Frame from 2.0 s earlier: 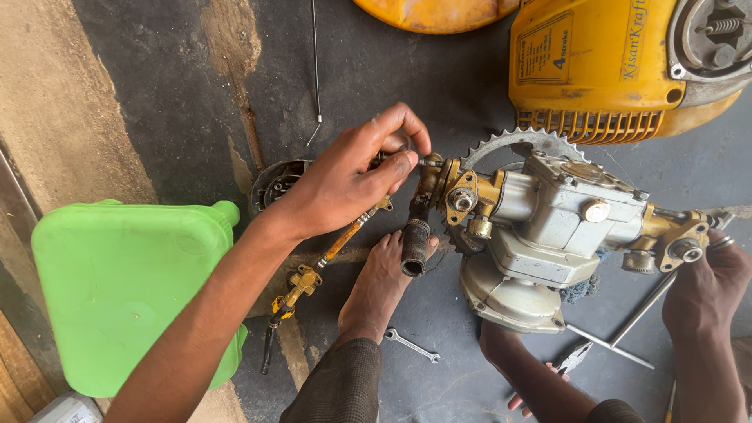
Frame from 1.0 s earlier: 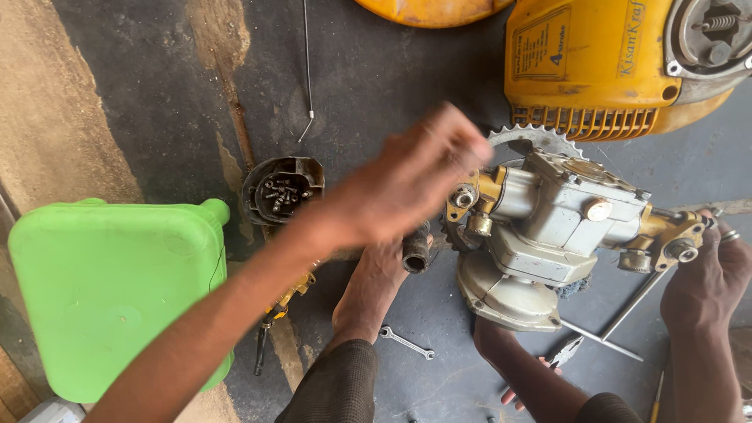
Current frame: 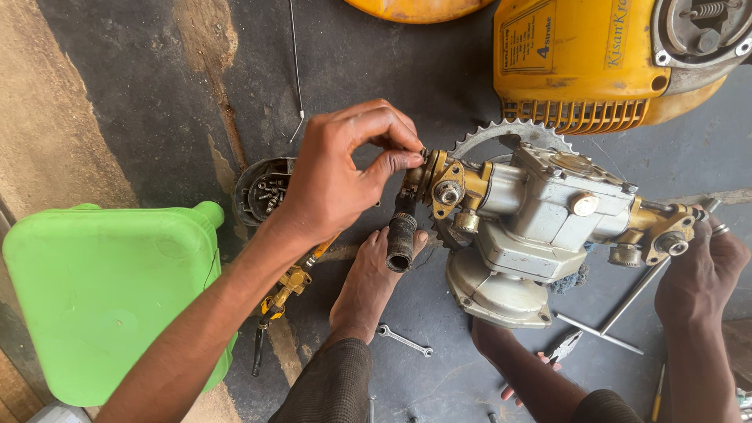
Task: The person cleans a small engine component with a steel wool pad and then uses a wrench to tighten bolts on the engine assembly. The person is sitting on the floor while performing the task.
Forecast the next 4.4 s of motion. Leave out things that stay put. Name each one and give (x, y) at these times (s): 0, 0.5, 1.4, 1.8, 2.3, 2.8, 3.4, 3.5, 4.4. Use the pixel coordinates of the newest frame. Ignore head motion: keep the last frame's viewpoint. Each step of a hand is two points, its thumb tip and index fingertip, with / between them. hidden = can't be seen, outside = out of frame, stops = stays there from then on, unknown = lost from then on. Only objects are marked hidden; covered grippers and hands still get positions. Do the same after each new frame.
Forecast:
T-handle socket wrench: (636, 290) (636, 290) (650, 271) (701, 270) outside outside outside outside (749, 289)
left hand: (419, 155)/(415, 147) (421, 160)/(423, 145) (397, 155)/(403, 133) (396, 160)/(405, 140) (587, 265)/(664, 228) (746, 336)/outside (744, 312)/outside (735, 309)/outside outside
right hand: (695, 220)/(666, 230) (687, 230)/(658, 241) (611, 304)/(622, 316) (536, 278)/(539, 255) (487, 268)/(480, 239) (464, 250)/(466, 228) (501, 257)/(480, 225) (497, 258)/(479, 225) (489, 264)/(484, 232)

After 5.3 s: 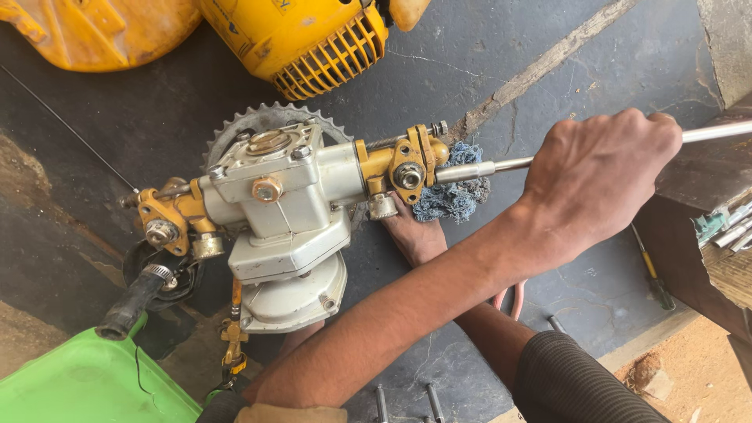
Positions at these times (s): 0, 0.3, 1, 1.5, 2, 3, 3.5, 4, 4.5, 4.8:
T-handle socket wrench: (611, 149) (611, 142) (613, 144) (615, 145) (629, 155) (597, 148) (598, 150) (597, 155) (592, 147) (598, 135)
silver and brass pump assembly: (276, 202) (276, 202) (276, 202) (276, 202) (276, 202) (276, 202) (276, 202) (276, 202) (275, 221) (293, 181)
left hand: (649, 130)/(631, 152) (645, 128)/(632, 139) (632, 136)/(614, 158) (627, 139)/(608, 164) (613, 154)/(593, 170) (595, 169)/(580, 158) (586, 170)/(568, 165) (590, 175)/(569, 163) (442, 167)/(411, 123) (360, 153)/(291, 107)
right hand: (374, 203)/(375, 191) (380, 207)/(384, 194) (384, 206)/(388, 189) (383, 212)/(377, 194) (419, 193)/(421, 169) (730, 129)/(725, 84) outside (698, 162)/(721, 112) (700, 160)/(731, 105) (706, 169)/(727, 120)

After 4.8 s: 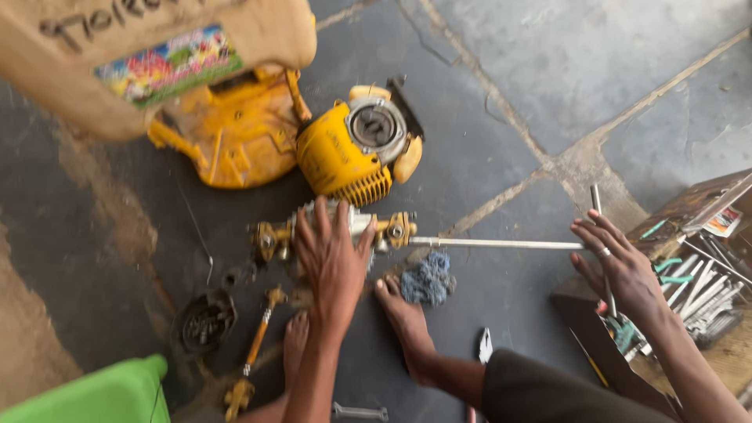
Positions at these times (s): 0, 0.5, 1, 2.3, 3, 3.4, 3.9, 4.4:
T-handle socket wrench: (513, 244) (495, 300) (490, 297) (456, 307) (498, 340) (491, 331) (487, 323) (494, 323)
silver and brass pump assembly: (331, 243) (326, 238) (327, 237) (322, 225) (320, 235) stops
long steel bolt: (412, 215) (412, 215) (412, 215) (412, 215) (412, 215) (412, 215) (398, 250) hidden
left hand: (373, 226)/(341, 202) (360, 225)/(351, 202) (363, 220)/(354, 196) (346, 221)/(336, 200) (351, 231)/(346, 211) (352, 231)/(349, 212) (353, 232)/(350, 212) (445, 287)/(459, 274)
right hand: (576, 264)/(575, 235) (555, 292)/(545, 295) (534, 329)/(544, 322) (524, 341)/(523, 358) (545, 397)/(535, 385) (543, 399)/(539, 379) (538, 378)/(535, 361) (587, 369)/(586, 346)

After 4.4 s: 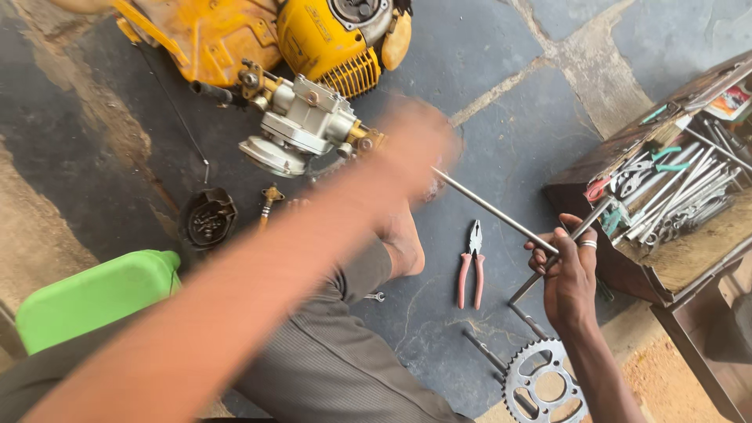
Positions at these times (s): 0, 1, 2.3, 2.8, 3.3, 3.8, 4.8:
T-handle socket wrench: (482, 203) (472, 199) (464, 204) stops
left hand: (430, 162)/(445, 149) (522, 230)/(516, 227) (500, 237)/(503, 237) (499, 231)/(501, 228) (505, 228)/(503, 224) (488, 232)/(492, 231) (490, 232)/(496, 229)
right hand: (566, 235)/(568, 218) (566, 251)/(578, 237) (555, 263)/(573, 248) (551, 267)/(545, 270) (550, 269)/(565, 252) (557, 273)/(565, 259) (544, 270)/(556, 258)

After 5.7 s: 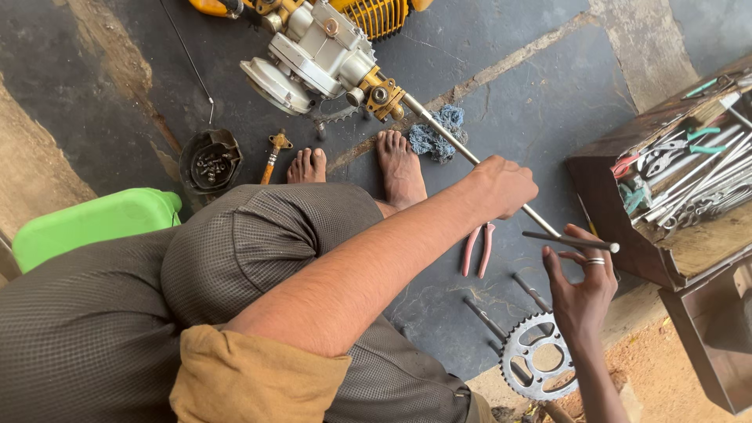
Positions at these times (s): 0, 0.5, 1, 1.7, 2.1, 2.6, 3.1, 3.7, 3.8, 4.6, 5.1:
T-handle socket wrench: (481, 166) (480, 170) (475, 174) (475, 172) (469, 177) (469, 174) (470, 175) (468, 182) (465, 184) (475, 176) (481, 171)
left hand: (501, 200)/(510, 198) (499, 207)/(509, 201) (492, 215)/(503, 210) (493, 215)/(506, 205) (488, 217)/(498, 207) (486, 218)/(499, 206) (486, 218)/(493, 208) (383, 45)/(364, 2) (381, 43)/(350, 23) (373, 38)/(346, 23) (375, 39)/(345, 26)
right hand: (557, 242)/(561, 238) (548, 245)/(565, 234) (561, 240)/(532, 242) (544, 254)/(563, 238) (545, 241)/(525, 261) (550, 237)/(527, 250) (523, 251)/(535, 220) (509, 234)/(517, 232) (517, 227)/(521, 237) (530, 227)/(530, 226) (543, 272)/(565, 210)

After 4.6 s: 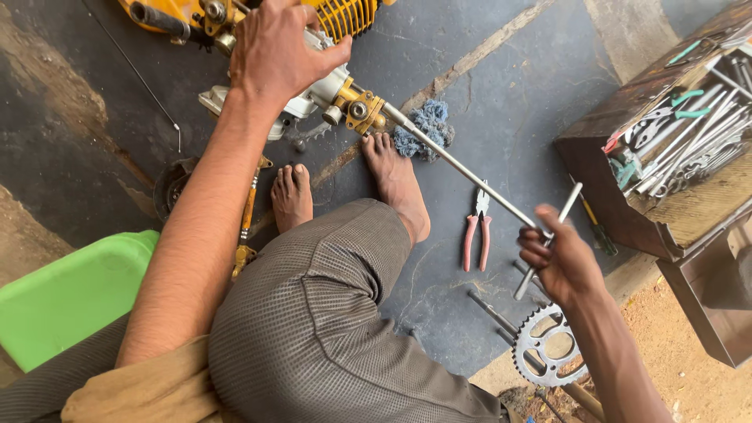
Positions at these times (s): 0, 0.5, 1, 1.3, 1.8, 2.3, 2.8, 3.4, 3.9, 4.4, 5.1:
T-handle socket wrench: (468, 174) (475, 171) (473, 169) (462, 170) (463, 159) (466, 167) (473, 156) (485, 152) (481, 165) (485, 162) (484, 156)
silver and brass pump assembly: (288, 71) (287, 72) (287, 75) (289, 77) (280, 74) (278, 74) (278, 76) (280, 74) (289, 85) stops
left hand: (345, 45)/(312, 30) (347, 45)/(312, 34) (346, 40)/(312, 27) (343, 41)/(308, 32) (335, 31)/(305, 28) (336, 33)/(300, 25) (333, 36)/(301, 23) (327, 31)/(296, 16) (330, 33)/(303, 32) (331, 32)/(295, 27) (325, 32)/(296, 30)
right hand: (530, 221)/(529, 219) (550, 270)/(564, 203) (526, 219)/(548, 218) (519, 213)/(543, 231) (534, 186)/(546, 197) (543, 232)/(550, 190) (546, 196)/(546, 195) (570, 163)/(585, 171) (548, 189)/(557, 201) (578, 217)/(575, 178) (578, 166)/(565, 193)

